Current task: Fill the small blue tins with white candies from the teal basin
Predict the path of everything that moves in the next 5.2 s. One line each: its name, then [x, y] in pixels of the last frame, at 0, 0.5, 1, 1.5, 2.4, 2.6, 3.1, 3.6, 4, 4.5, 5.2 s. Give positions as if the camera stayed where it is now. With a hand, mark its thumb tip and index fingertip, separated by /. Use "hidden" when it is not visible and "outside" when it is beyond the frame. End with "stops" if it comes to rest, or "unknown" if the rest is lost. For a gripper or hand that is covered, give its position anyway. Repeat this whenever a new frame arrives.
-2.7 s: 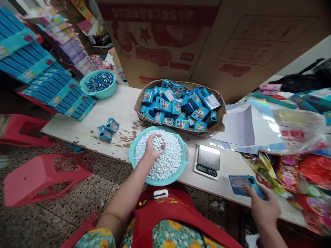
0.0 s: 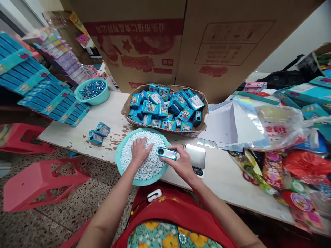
small blue candy tin: [167, 154] [164, 150] [155, 151] [154, 149] [163, 149] [183, 149] [199, 149] [199, 149] [198, 148] [165, 149] [156, 147]
left hand: [152, 145]/[148, 140] [147, 140]/[145, 143] [142, 133]/[143, 138] [142, 128]/[143, 135] [152, 128]/[148, 133] [147, 131]/[146, 136] [157, 143]/[152, 137] [145, 133]/[145, 137] [140, 133]/[140, 135] [149, 127]/[149, 133] [147, 125]/[147, 133]
right hand: [164, 158]/[168, 150] [159, 153]/[164, 147] [150, 154]/[154, 147] [148, 152]/[152, 144] [161, 152]/[166, 144] [179, 150]/[185, 144] [198, 150]/[205, 144] [220, 150]/[219, 150] [205, 149]/[208, 143] [162, 149]/[164, 143] [154, 149]/[156, 142]

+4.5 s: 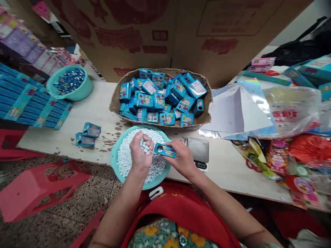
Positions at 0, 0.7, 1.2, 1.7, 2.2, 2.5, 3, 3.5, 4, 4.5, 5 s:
small blue candy tin: [165, 151] [155, 150] [187, 148] [203, 149] [203, 149] [203, 149] [203, 148] [170, 147] [167, 147] [115, 133] [97, 117]
left hand: [143, 132]/[144, 140] [140, 130]/[142, 140] [148, 137]/[148, 141] [145, 142]/[144, 142] [146, 143]/[144, 142] [148, 144]/[146, 144] [155, 144]/[154, 145] [148, 139]/[157, 137] [151, 146]/[151, 144] [113, 137]/[106, 131] [100, 121]/[95, 116]
right hand: [163, 155]/[165, 146] [153, 155]/[155, 147] [185, 152]/[189, 144] [218, 151]/[221, 144] [236, 157]/[231, 154] [235, 158]/[232, 155] [206, 153]/[210, 147] [171, 154]/[172, 146] [168, 153]/[169, 146] [153, 117]/[157, 108] [136, 107]/[137, 92]

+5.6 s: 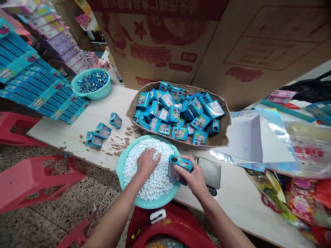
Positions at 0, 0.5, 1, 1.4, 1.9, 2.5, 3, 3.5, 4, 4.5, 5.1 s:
small blue candy tin: [179, 167] [167, 172] [165, 173] [166, 171] [162, 169] [162, 168] [191, 177] [173, 172] [161, 173] [163, 171] [166, 170]
left hand: [159, 154]/[155, 152] [150, 153]/[150, 158] unknown
right hand: [176, 166]/[179, 159] [163, 178]/[166, 169] [159, 181]/[162, 170] [162, 180]/[164, 169] [157, 174]/[160, 165] [157, 179]/[163, 169] [189, 184]/[193, 173] [170, 179]/[175, 169] [156, 179]/[159, 169] [159, 176]/[162, 166] [160, 174]/[165, 164]

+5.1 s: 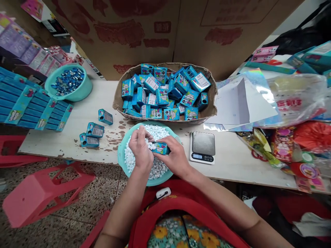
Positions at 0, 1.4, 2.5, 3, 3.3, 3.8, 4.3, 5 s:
small blue candy tin: [160, 148] [205, 145] [211, 141] stops
small blue candy tin: [171, 114] [171, 114] [177, 136] [185, 152] [178, 149] [162, 151] [159, 150] [162, 147]
left hand: [140, 126]/[145, 136] [156, 136]/[155, 137] [177, 127]/[176, 127] [142, 142]/[138, 138] [150, 137]/[148, 138] [141, 133]/[142, 137] [143, 129]/[146, 138] [146, 124]/[151, 131]
right hand: [153, 152]/[156, 142] [205, 146]/[209, 140] [181, 148]/[185, 138] [182, 154]/[185, 146] [174, 152]/[177, 144] [154, 158]/[158, 147] [153, 156]/[154, 147] [157, 150]/[160, 140]

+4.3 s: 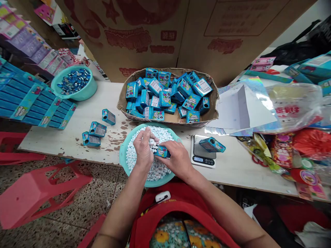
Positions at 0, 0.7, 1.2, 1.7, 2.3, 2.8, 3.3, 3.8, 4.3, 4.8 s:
small blue candy tin: [162, 152] [166, 148] [164, 147] [174, 150] [172, 151] [154, 150] [155, 147] [158, 142] [159, 145] [162, 144]
left hand: [149, 128]/[151, 137] [153, 124]/[157, 131] [150, 128]/[154, 131] [154, 130]/[155, 131] [153, 135]/[152, 138] [138, 131]/[140, 138] [139, 125]/[142, 133] [142, 123]/[144, 131] [141, 123]/[145, 131] [155, 122]/[154, 131]
right hand: [157, 156]/[158, 147] [162, 150]/[164, 141] [159, 150]/[161, 141] [171, 157]/[175, 145] [170, 156]/[174, 146] [149, 154]/[151, 145] [149, 151]/[152, 141] [152, 148]/[155, 138] [156, 149]/[158, 139] [158, 148]/[161, 138]

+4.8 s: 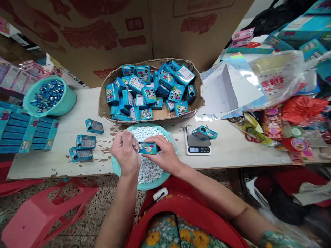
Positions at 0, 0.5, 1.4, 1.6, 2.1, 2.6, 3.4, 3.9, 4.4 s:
small blue candy tin: [147, 148] [177, 150] [208, 132] [192, 137] [157, 149] [161, 150] [208, 133] [207, 132] [205, 132]
left hand: [129, 130]/[131, 139] [133, 131]/[135, 136] [133, 131]/[139, 136] [135, 127]/[142, 139] [132, 133]/[137, 134] [135, 132]/[142, 131] [154, 140]/[150, 142] [130, 136]/[134, 139] unknown
right hand: [142, 155]/[143, 143] [175, 158]/[178, 145] [208, 135]/[216, 128] [190, 141]/[194, 132] [154, 154]/[155, 143] [158, 156]/[159, 145] [212, 135]/[222, 128] [227, 135]/[232, 131] [212, 135]/[219, 129]

